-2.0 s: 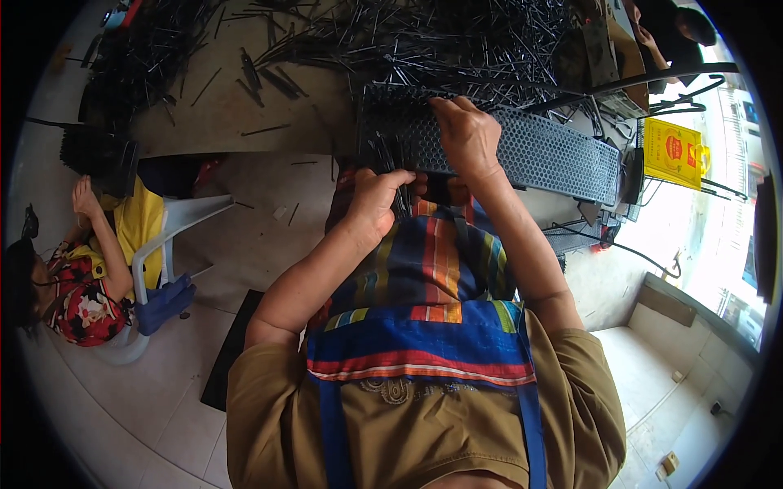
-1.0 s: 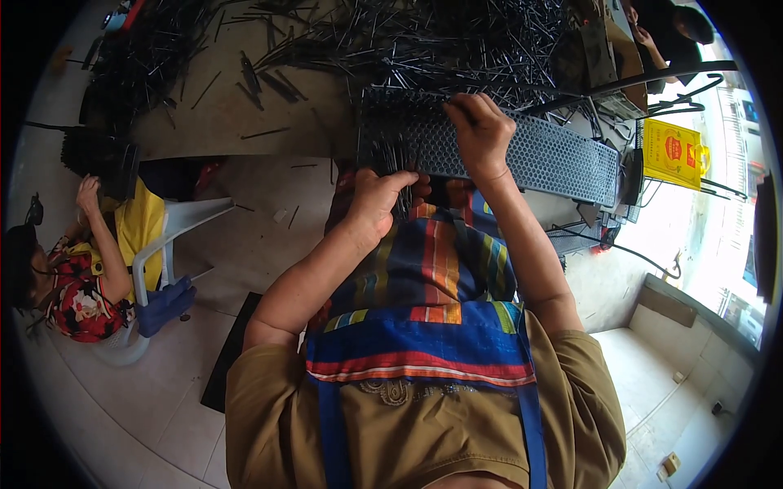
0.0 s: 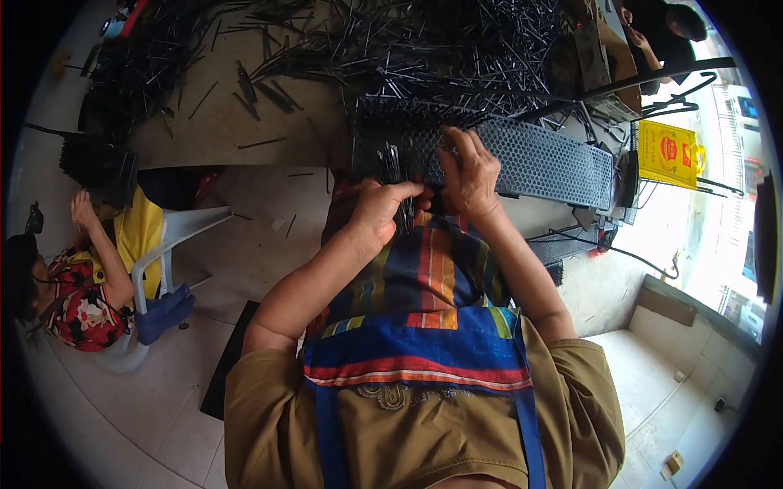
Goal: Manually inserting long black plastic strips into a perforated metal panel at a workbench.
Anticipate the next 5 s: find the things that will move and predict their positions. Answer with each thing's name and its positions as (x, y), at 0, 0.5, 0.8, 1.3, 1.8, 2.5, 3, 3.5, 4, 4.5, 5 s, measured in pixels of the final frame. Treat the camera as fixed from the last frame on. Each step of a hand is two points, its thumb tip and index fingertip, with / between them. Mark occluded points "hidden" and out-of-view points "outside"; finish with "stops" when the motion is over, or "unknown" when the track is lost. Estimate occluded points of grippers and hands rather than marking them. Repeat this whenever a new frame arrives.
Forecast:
bundle of black plastic strips: (396, 181) (400, 185) (395, 176) (396, 179) (394, 173) (396, 167) (396, 166) (389, 155) (377, 167) (377, 168) (389, 184)
left hand: (418, 183)/(419, 180) (420, 188)/(421, 182) (414, 184)/(416, 179) (414, 182)/(415, 177) (412, 178)/(413, 172) (413, 172)/(414, 168) (414, 173)/(416, 167) (416, 161)/(425, 155) (402, 164)/(412, 160) (401, 181)/(400, 173) (411, 194)/(408, 183)
right hand: (442, 148)/(446, 127) (456, 138)/(458, 115) (451, 137)/(456, 120) (438, 132)/(443, 135) (432, 129)/(437, 131) (440, 150)/(444, 146) (437, 154)/(442, 149) (425, 170)/(437, 134) (400, 193)/(412, 159) (414, 161)/(420, 145) (422, 167)/(421, 172)

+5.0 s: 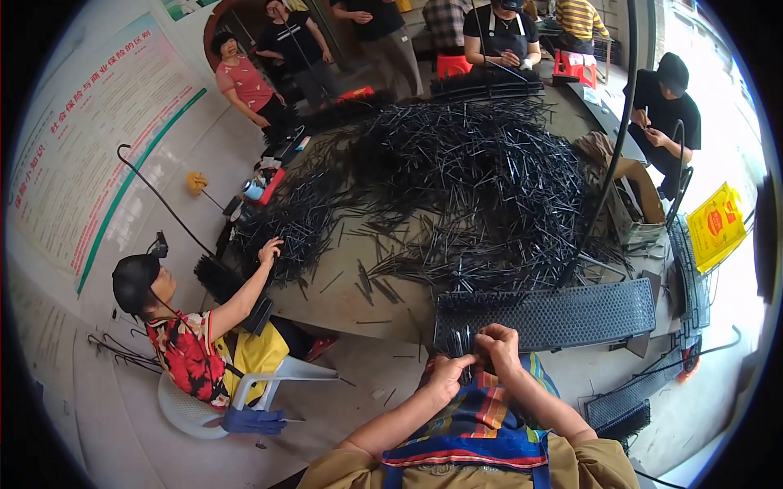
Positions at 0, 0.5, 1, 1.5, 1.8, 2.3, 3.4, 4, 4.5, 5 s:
bundle of black plastic strips: (460, 350) (453, 347) (460, 350) (464, 343) (469, 347) (464, 347) (467, 346) (462, 350) (460, 350) (436, 355)
left hand: (476, 356)/(474, 349) (471, 355)/(472, 346) (476, 353)/(479, 351) (481, 346)/(482, 344) (487, 352)/(489, 345) (482, 349)/(483, 344) (484, 351)/(485, 346) (478, 354)/(480, 349) (476, 356)/(475, 347) (453, 358)/(453, 353)
right hand: (480, 335)/(479, 338) (507, 308)/(509, 304) (507, 301)/(509, 299) (500, 304)/(499, 297) (496, 325)/(501, 309) (500, 312)/(500, 304) (505, 323)/(507, 318) (507, 298)/(507, 297) (497, 324)/(496, 315) (503, 307)/(515, 275)

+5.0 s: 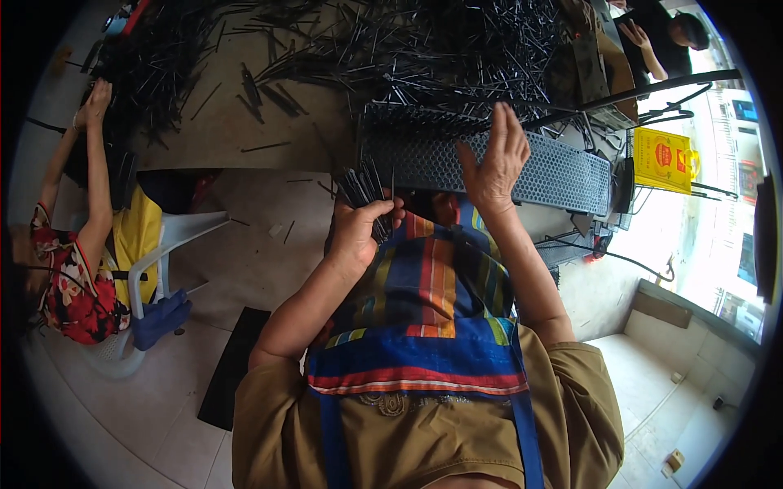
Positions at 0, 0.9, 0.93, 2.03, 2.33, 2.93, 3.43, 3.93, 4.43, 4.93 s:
bundle of black plastic strips: (366, 197) (385, 190) (383, 190) (363, 204) (350, 192) stops
left hand: (390, 202)/(389, 195) (408, 206)/(398, 181) (406, 206)/(397, 184) (386, 210)/(388, 205) (372, 198)/(372, 191) (373, 192)/(373, 184) (379, 188)/(379, 180) (372, 192)/(372, 183) stops
right hand: (467, 141)/(499, 104) (415, 179)/(415, 167) (411, 179)/(411, 168) (414, 175)/(413, 166) (419, 150)/(422, 147) (394, 121)/(394, 114) (388, 157)/(387, 145) (404, 122)/(408, 116) (389, 125)/(387, 115) (387, 133)/(384, 126)

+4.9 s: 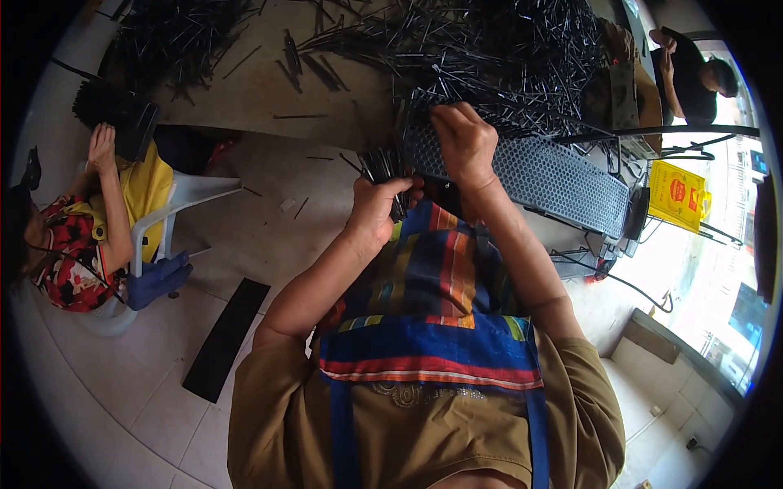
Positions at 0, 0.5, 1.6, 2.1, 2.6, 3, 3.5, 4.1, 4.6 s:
left hand: (410, 180)/(410, 171) (417, 179)/(418, 168) (418, 178)/(418, 170) (421, 181)/(417, 170) (422, 182)/(422, 172) (428, 181)/(427, 169) (422, 183)/(423, 175) stops
right hand: (433, 123)/(432, 115) (438, 146)/(440, 136) (441, 126)/(440, 119) (476, 120)/(483, 115) (444, 122)/(445, 116) (448, 147)/(450, 139) (466, 118)/(471, 115) (468, 125)/(469, 119) (457, 132)/(455, 116)

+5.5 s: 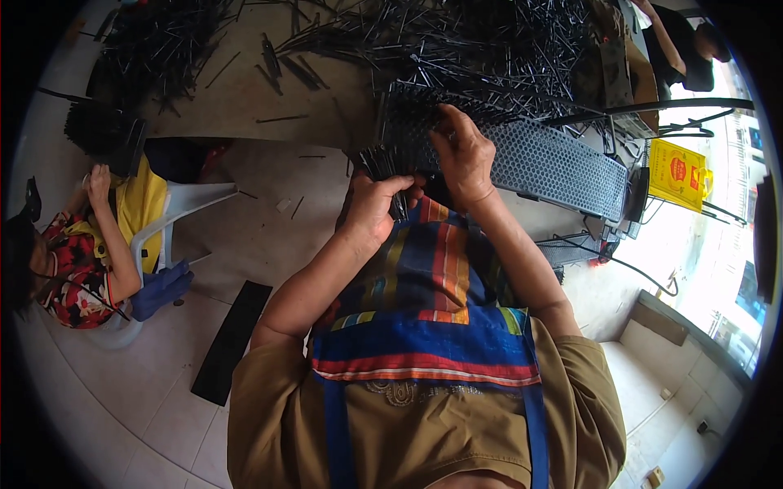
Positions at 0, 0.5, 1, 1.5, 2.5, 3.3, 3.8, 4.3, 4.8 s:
bundle of black plastic strips: (388, 174) (390, 177) (392, 177) (395, 176) (399, 174) (400, 172) (405, 177) (410, 178) (412, 178)
left hand: (411, 178)/(410, 167) (415, 182)/(415, 170) (416, 181)/(415, 171) (418, 180)/(419, 170) (420, 179)/(421, 172) (424, 176)/(425, 166) (425, 181)/(426, 169) (439, 182)/(438, 170) (434, 182)/(433, 173)
right hand: (437, 128)/(437, 113) (439, 120)/(438, 114) (465, 111)/(468, 107) (447, 120)/(446, 111) (449, 117)/(449, 109) (467, 132)/(473, 125) (463, 119)/(464, 112) (460, 142)/(459, 135) (486, 121)/(491, 118)

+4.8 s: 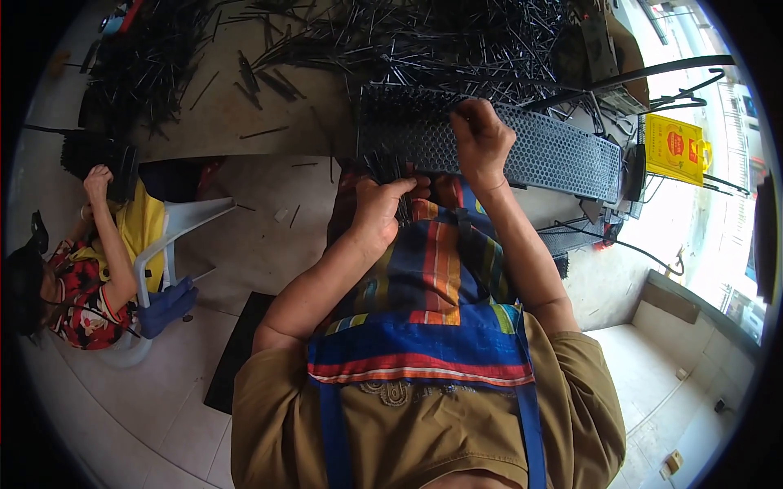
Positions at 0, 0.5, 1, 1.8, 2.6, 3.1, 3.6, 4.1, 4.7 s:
bundle of black plastic strips: (391, 177) (391, 178) (400, 174) (400, 174) (402, 174) (397, 176) (348, 182) stops
left hand: (414, 179)/(413, 170) (414, 180)/(414, 172) (422, 180)/(424, 167) (429, 177)/(430, 168) (421, 178)/(425, 173) (420, 176)/(422, 169) (368, 182)/(370, 171) stops
right hand: (460, 112)/(465, 108) (446, 117)/(446, 108) (465, 122)/(471, 116) (451, 140)/(453, 130) (476, 112)/(480, 108) (435, 145)/(436, 132) (387, 104)/(391, 97) (370, 124)/(367, 114) (389, 98)/(390, 92)

